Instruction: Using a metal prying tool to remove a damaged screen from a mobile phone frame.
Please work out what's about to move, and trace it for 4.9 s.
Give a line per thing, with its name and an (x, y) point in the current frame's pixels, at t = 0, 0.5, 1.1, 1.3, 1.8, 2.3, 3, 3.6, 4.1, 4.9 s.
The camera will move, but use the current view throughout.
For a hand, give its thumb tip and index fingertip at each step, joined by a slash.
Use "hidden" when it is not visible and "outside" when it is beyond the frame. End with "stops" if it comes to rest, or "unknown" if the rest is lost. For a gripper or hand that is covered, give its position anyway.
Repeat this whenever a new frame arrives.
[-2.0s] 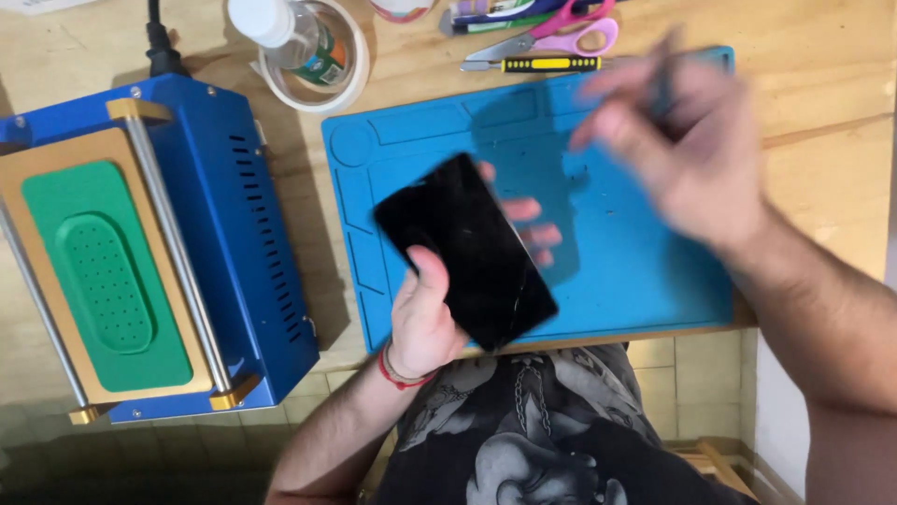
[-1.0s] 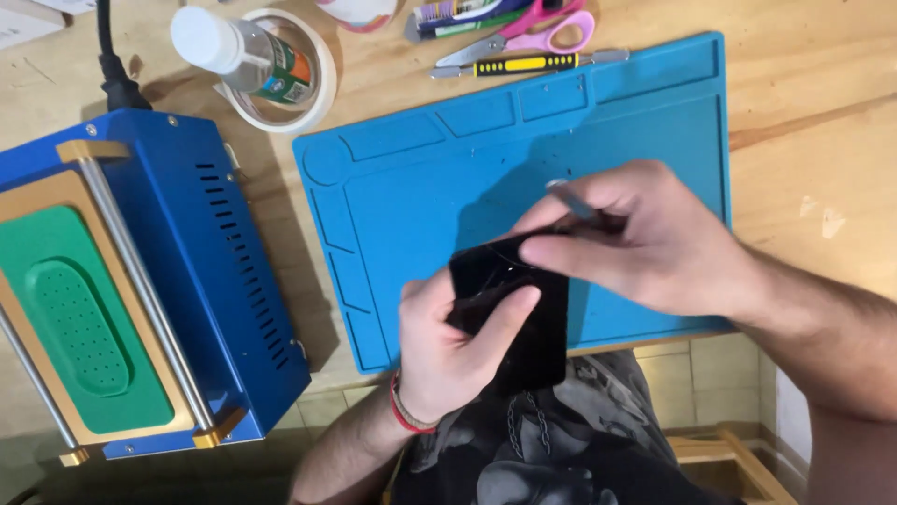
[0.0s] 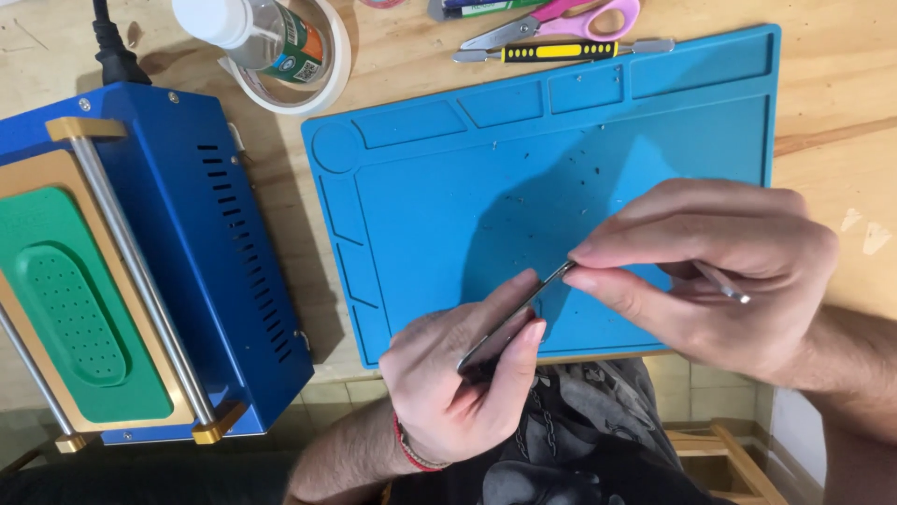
cracked black phone screen: (516, 320) (544, 355) (523, 364) (528, 366) (512, 355) (462, 345) (483, 351) (467, 324) (491, 369) (460, 359)
metal scalpel prying tool: (712, 276) (764, 348) (748, 409) (750, 415) (747, 379) (732, 449) (838, 203) (692, 172) (705, 264) (795, 383)
left hand: (536, 320)/(520, 285) (535, 368)/(552, 323) (519, 394)/(578, 370) (509, 402)/(585, 375) (518, 375)/(546, 342) (518, 372)/(543, 375) (495, 358)/(500, 306) (499, 296)/(512, 267) (536, 359)/(541, 342) (500, 396)/(543, 389)
right hand: (571, 282)/(583, 255) (619, 295)/(614, 290) (642, 339)/(625, 331) (644, 351)/(630, 333) (625, 324)/(607, 316) (630, 359)/(611, 363) (802, 191)/(660, 234) (641, 227)/(623, 231) (639, 321)/(622, 281) (668, 427)/(671, 392)

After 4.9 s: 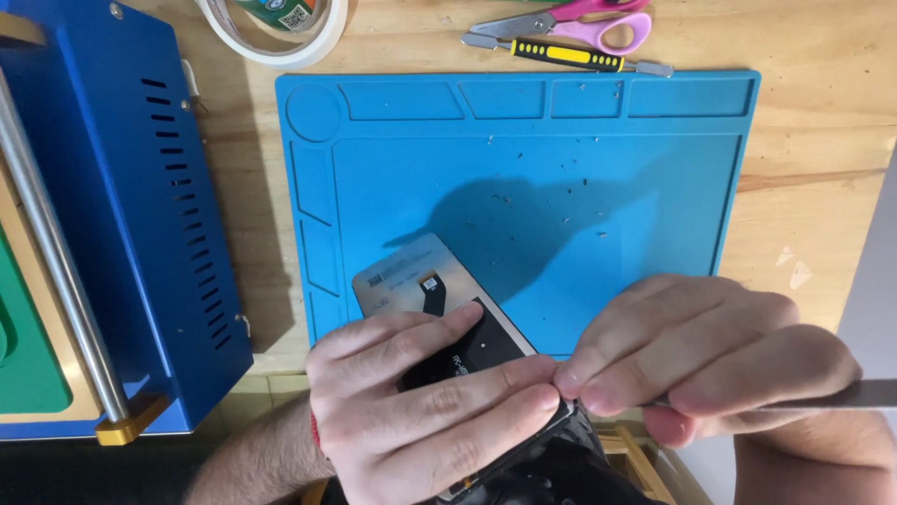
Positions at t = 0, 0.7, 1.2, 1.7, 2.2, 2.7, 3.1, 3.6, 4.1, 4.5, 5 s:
cracked black phone screen: (462, 358) (489, 335) (473, 318) (472, 307) (466, 325) (466, 335) (470, 332) (472, 327) (470, 325) (480, 326) (506, 349)
metal scalpel prying tool: (799, 401) (722, 205) (666, 182) (655, 190) (650, 190) (658, 219) (661, 213) (650, 204) (650, 209) (657, 238) (679, 271)
left hand: (508, 401)/(550, 395) (535, 300)/(537, 284) (513, 271)/(511, 262) (513, 274)/(512, 254) (506, 287)/(509, 275) (498, 291)/(512, 278) (502, 291)/(513, 277) (510, 287)/(510, 276) (507, 281)/(510, 274) (501, 307)/(515, 291) (512, 325)/(524, 300)
right hand: (666, 437)/(676, 404) (624, 242)/(652, 222) (576, 220)/(602, 202) (580, 219)/(603, 204) (589, 209)/(608, 206) (583, 249)/(578, 241) (587, 236)/(612, 215) (586, 232)/(612, 215) (581, 234)/(609, 215) (581, 267)/(577, 251) (600, 307)/(611, 272)

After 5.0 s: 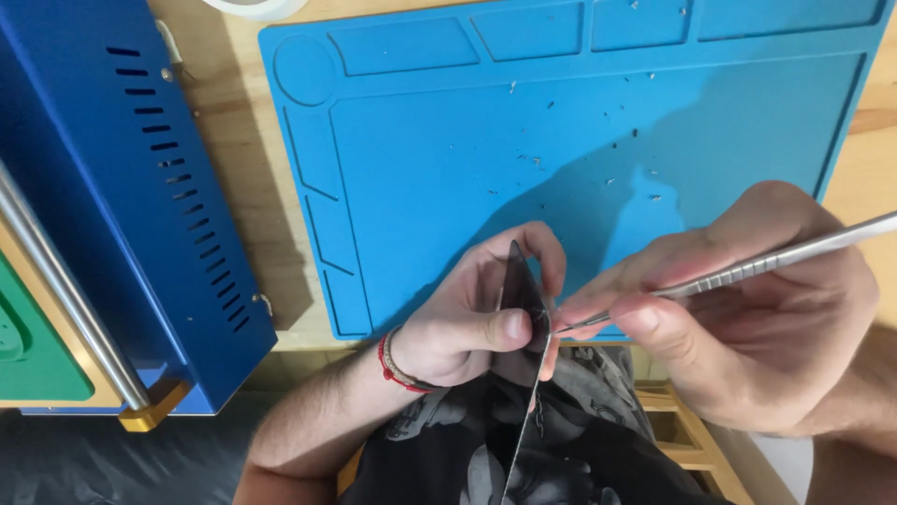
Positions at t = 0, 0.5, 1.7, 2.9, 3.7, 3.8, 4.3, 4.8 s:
cracked black phone screen: (524, 351) (526, 357) (448, 305) (482, 316) (483, 309) (485, 303) (477, 301) (475, 291)
metal scalpel prying tool: (750, 268) (828, 325) (718, 409) (737, 206) (717, 181) (714, 169) (674, 134) (652, 133)
left hand: (527, 330)/(550, 289) (563, 381)/(530, 344) (501, 382)/(521, 367) (540, 275)/(539, 262) (536, 265)/(538, 254) (531, 256)/(541, 246) (517, 245)/(522, 244) (522, 233)/(524, 241)
right hand: (639, 309)/(654, 268) (724, 377)/(710, 324) (701, 433)/(704, 414) (637, 235)/(679, 207) (621, 219)/(658, 196) (618, 213)/(652, 192) (585, 197)/(617, 183) (582, 192)/(612, 171)

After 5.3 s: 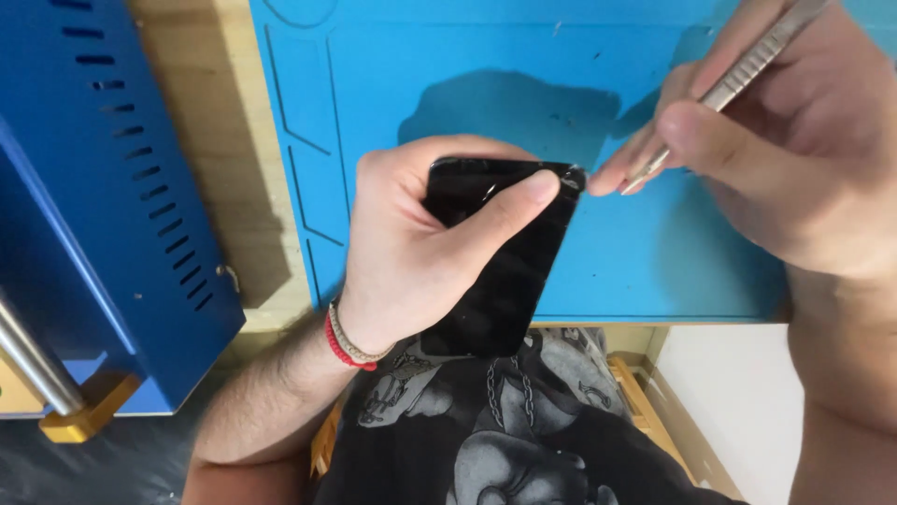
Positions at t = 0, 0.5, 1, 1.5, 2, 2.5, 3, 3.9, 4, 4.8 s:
cracked black phone screen: (498, 257) (496, 252) (494, 257) (490, 259) (496, 262) (496, 264) (493, 270) (551, 249) (551, 249) (560, 245)
metal scalpel prying tool: (750, 67) (659, 95) (714, 107) (714, 121) (714, 133) (699, 110) (869, 61) (799, 93) (789, 95) (751, 110)
black glass shard: hidden hidden (584, 170) (783, 79) (614, 124) (590, 64) stops
left hand: (552, 183)/(550, 177) (548, 179)/(545, 184) (545, 183)/(543, 180) (537, 189)/(534, 176) (549, 212)/(546, 202) (539, 203)/(541, 186) (529, 188)/(521, 182) (520, 196)/(513, 182) (523, 198)/(515, 186) (528, 201)/(526, 200)
right hand: (669, 117)/(688, 108) (583, 186)/(599, 160) (597, 170)/(610, 173) (782, 85)/(803, 68) (601, 130)/(640, 120) (637, 93)/(637, 96) (866, 26)/(752, 113) (672, 123)/(684, 106) (652, 130)/(667, 114) (631, 136)/(647, 131)

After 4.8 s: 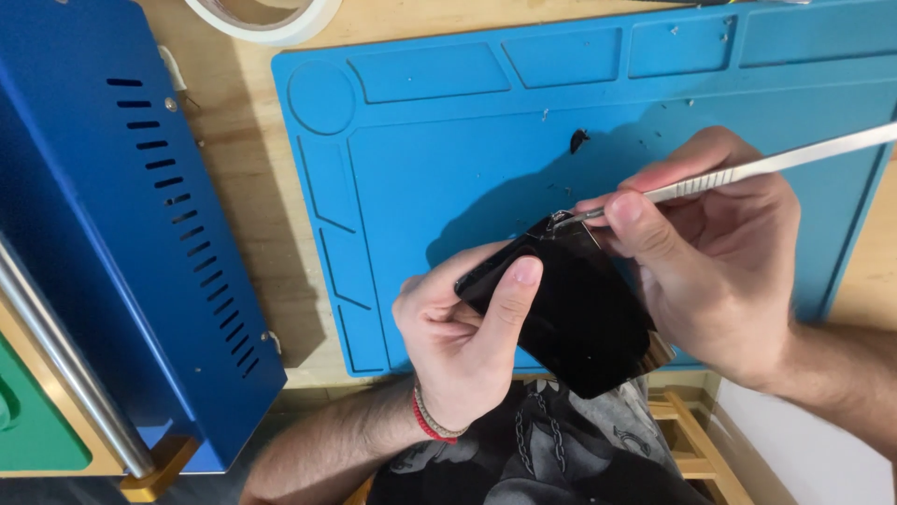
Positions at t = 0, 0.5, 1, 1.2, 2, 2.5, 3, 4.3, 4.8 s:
cracked black phone screen: (563, 303) (564, 306) (563, 307) (565, 306) (559, 326) (551, 324) (538, 336) (537, 340) (532, 350)
metal scalpel prying tool: (729, 175) (719, 169) (742, 152) (787, 116) (839, 174) outside (865, 149) (781, 180) outside
small black glass sliver: hidden hidden hidden hidden (648, 81) (638, 55) (603, 52) stops
black glass shard: hidden hidden hidden hidden hidden hidden hidden (575, 264) (714, 136)
left hand: (529, 265)/(529, 261) (533, 262)/(528, 263) (533, 262)/(530, 259) (529, 252)/(527, 262) (546, 267)/(545, 256) (542, 268)/(541, 253) (549, 274)/(545, 274) (562, 271)/(559, 281) (561, 283)/(548, 297)
right hand: (620, 201)/(634, 196) (620, 206)/(625, 201) (640, 196)/(643, 189) (700, 169)/(690, 161) (668, 97)/(654, 107) (695, 15)/(709, 11) (755, 130)/(678, 165) (602, 247)/(621, 247) (755, 130)/(762, 109)

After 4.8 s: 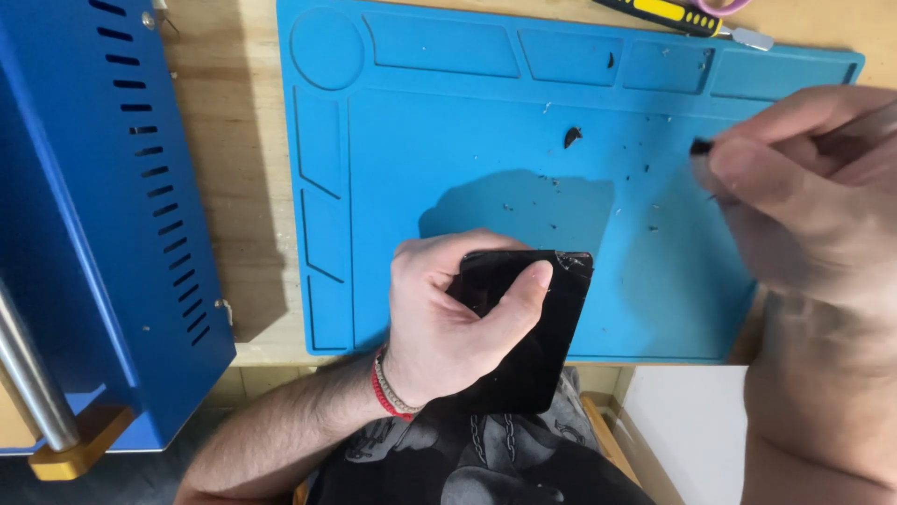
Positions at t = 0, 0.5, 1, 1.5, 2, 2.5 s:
cracked black phone screen: (517, 330) (516, 329) (521, 321) (519, 312) stops
metal scalpel prying tool: (858, 129) (842, 125) (782, 201) (740, 152) stops
black glass shard: (701, 146) (601, 167) stops
left hand: (551, 267)/(536, 280) (549, 267)/(532, 278) (546, 254)/(530, 275) (540, 244)/(527, 264) (541, 242)/(528, 265) (539, 235)/(532, 245)
right hand: (719, 151)/(722, 136) (648, 110)/(698, 130) (893, 91)/(734, 185) (676, 177)/(681, 169) (665, 175)/(700, 169) (671, 156)/(702, 148)

